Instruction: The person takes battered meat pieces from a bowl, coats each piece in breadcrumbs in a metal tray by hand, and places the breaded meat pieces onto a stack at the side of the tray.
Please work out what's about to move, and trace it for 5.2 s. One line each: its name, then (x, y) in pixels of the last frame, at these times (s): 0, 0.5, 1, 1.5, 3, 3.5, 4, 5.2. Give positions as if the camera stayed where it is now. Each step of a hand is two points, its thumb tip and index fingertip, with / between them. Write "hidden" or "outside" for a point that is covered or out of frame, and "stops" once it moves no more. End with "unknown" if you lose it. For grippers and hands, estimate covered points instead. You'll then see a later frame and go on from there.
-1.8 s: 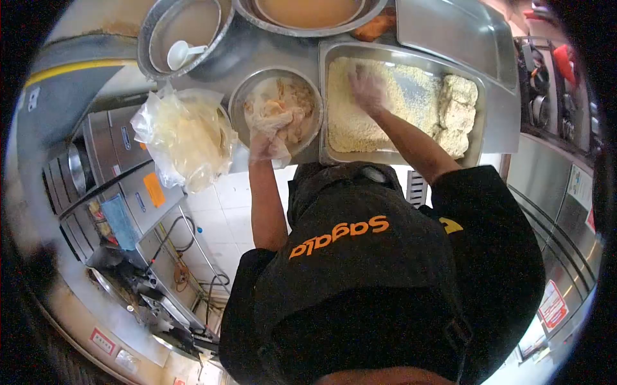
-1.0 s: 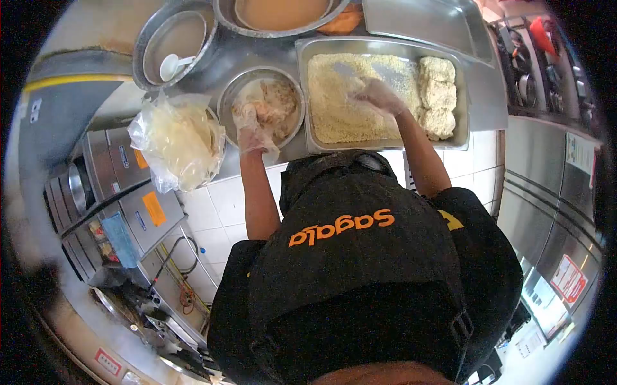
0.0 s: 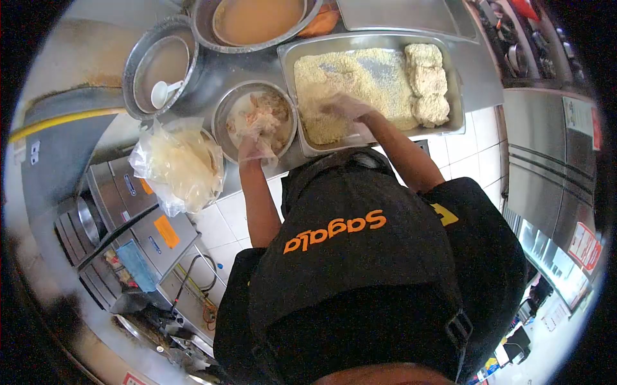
breaded meat piece: (325, 93) (352, 81) (414, 88) (432, 108) stops
breaded meat piece: hidden hidden hidden (246, 131) (330, 90) (330, 90) (330, 90) (326, 93)
left hand: (259, 122)/(261, 115) (261, 116)/(262, 110) (263, 122)/(260, 116) (261, 140)/(254, 133) (292, 106)/(285, 99) (274, 132)/(272, 124) (274, 139)/(271, 139) (256, 123)/(258, 116)
right hand: (325, 111)/(320, 107) (337, 81)/(346, 82) (414, 95)/(417, 93) (396, 94)/(397, 91) (374, 62)/(373, 61) (304, 68)/(302, 67) (344, 118)/(340, 117) (319, 100)/(320, 94)

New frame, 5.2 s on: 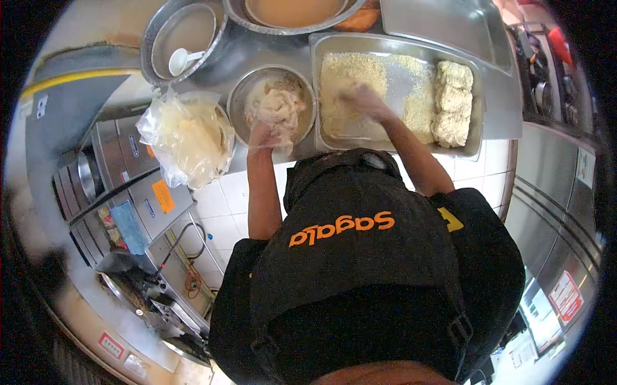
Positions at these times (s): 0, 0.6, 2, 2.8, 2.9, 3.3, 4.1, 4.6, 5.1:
breaded meat piece: (351, 92) (352, 93) (380, 81) (371, 75) (368, 77) (385, 67) (444, 79) (455, 74) (455, 74)
left hand: (275, 111)/(277, 103) (284, 109)/(279, 95) (282, 116)/(280, 108) (276, 126)/(274, 119) (275, 125)/(272, 116) (284, 116)/(277, 101) (274, 109)/(282, 104) (288, 121)/(285, 111) (278, 113)/(270, 109)
right hand: (344, 98)/(345, 92) (334, 87)/(342, 79) (367, 88)/(371, 75) (350, 96)/(351, 89) (358, 88)/(361, 85) (374, 65)/(381, 62) (454, 78)/(453, 77) (472, 75)/(475, 75) (346, 85)/(342, 90)

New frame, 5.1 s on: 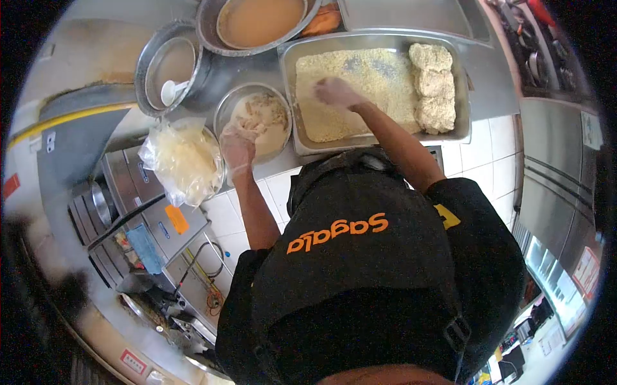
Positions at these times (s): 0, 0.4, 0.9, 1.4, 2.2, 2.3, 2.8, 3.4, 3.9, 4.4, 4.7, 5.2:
breaded meat piece: (247, 128) (253, 111) (325, 86) (320, 83) (320, 83) (320, 83) (319, 84) (325, 86) (327, 88) (336, 82) (324, 91) (324, 91)
left hand: (254, 127)/(247, 125) (255, 121)/(248, 116) (307, 95)/(309, 88) (270, 112)/(259, 109) (278, 122)/(278, 126) (275, 122)/(275, 124) (255, 132)/(254, 135) (266, 143)/(266, 144) (256, 138)/(256, 135) (257, 141)/(259, 132) (252, 137)/(251, 134) (237, 117)/(238, 111)
right hand: (317, 90)/(315, 95) (337, 88)/(337, 90) (370, 76)/(370, 76) (354, 88)/(356, 87) (312, 114)/(306, 109) (313, 99)/(309, 99) (304, 75)/(313, 71) (310, 80)/(320, 72) (311, 93)/(319, 81) (327, 89)/(335, 83) (347, 113)/(351, 108) (317, 118)/(315, 109)

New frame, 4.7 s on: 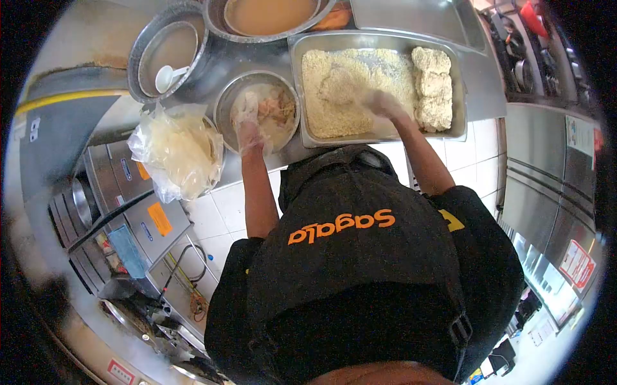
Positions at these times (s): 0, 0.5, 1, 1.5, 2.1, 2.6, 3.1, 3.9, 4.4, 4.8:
breaded meat piece: (338, 86) (338, 86) (344, 74) (359, 83) (441, 85) (436, 84) stops
breaded meat piece: hidden (245, 107) (248, 106) (239, 114) (238, 112) (240, 118) (283, 89) (331, 94) stops
left hand: (255, 128)/(253, 125) (251, 100)/(250, 95) (263, 112)/(260, 105) (243, 112)/(241, 110) (248, 111)/(243, 105) (244, 118)/(241, 112) (293, 95)/(290, 83) (261, 106)/(262, 97) (275, 119)/(274, 118) (274, 121)/(272, 124)
right hand: (356, 108)/(358, 103) (326, 110)/(323, 102) (334, 75)/(343, 70) (363, 87)/(368, 78) (456, 75)/(456, 73) (317, 90)/(311, 92) (367, 81)/(366, 85) (358, 78)/(359, 76) (386, 98)/(389, 95) (363, 99)/(355, 92)

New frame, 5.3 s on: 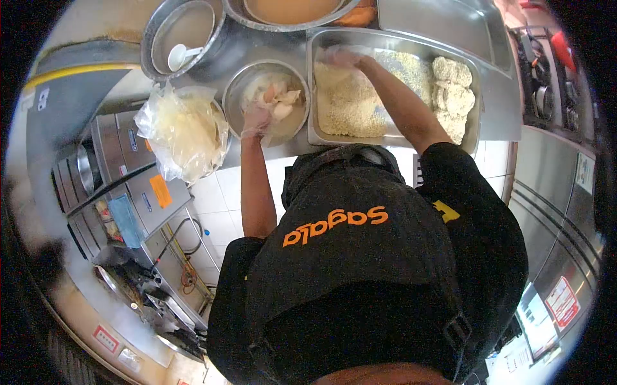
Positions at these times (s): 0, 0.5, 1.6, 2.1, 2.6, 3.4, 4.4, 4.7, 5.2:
breaded meat piece: (344, 90) (342, 87) (363, 69) (356, 78) (351, 79) (360, 71) (451, 126) stops
left hand: (273, 106)/(267, 102) (266, 94)/(280, 88) (265, 113)/(264, 113) (265, 117)/(267, 112) (260, 120)/(262, 115) (274, 113)/(269, 99) (266, 109)/(267, 103) (267, 112)/(265, 103) (254, 108)/(253, 98)
right hand: (326, 62)/(326, 60) (325, 79)/(336, 69) (355, 81)/(366, 78) (337, 113)/(333, 107) (342, 81)/(351, 75) (356, 77)/(362, 71) (471, 116)/(472, 113) (373, 106)/(374, 109) (350, 97)/(352, 95)

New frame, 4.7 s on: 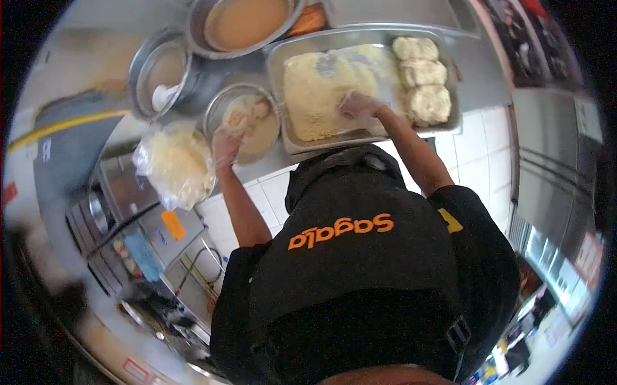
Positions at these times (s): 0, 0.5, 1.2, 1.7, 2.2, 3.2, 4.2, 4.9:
breaded meat piece: (237, 118) (230, 121) (315, 86) (315, 86) (315, 86) (313, 86) (318, 79) (317, 85)
left hand: (241, 132)/(239, 124) (226, 131)/(224, 122) (293, 98)/(295, 91) (257, 118)/(251, 119) (264, 127)/(260, 127) (262, 124)/(262, 117) (245, 124)/(250, 118) (242, 124)/(248, 118)
right hand: (344, 104)/(347, 107) (318, 100)/(320, 98) (366, 75)/(370, 72) (337, 121)/(333, 116) (309, 98)/(302, 91) (295, 86)/(301, 76) (311, 84)/(320, 72) (297, 119)/(296, 116)

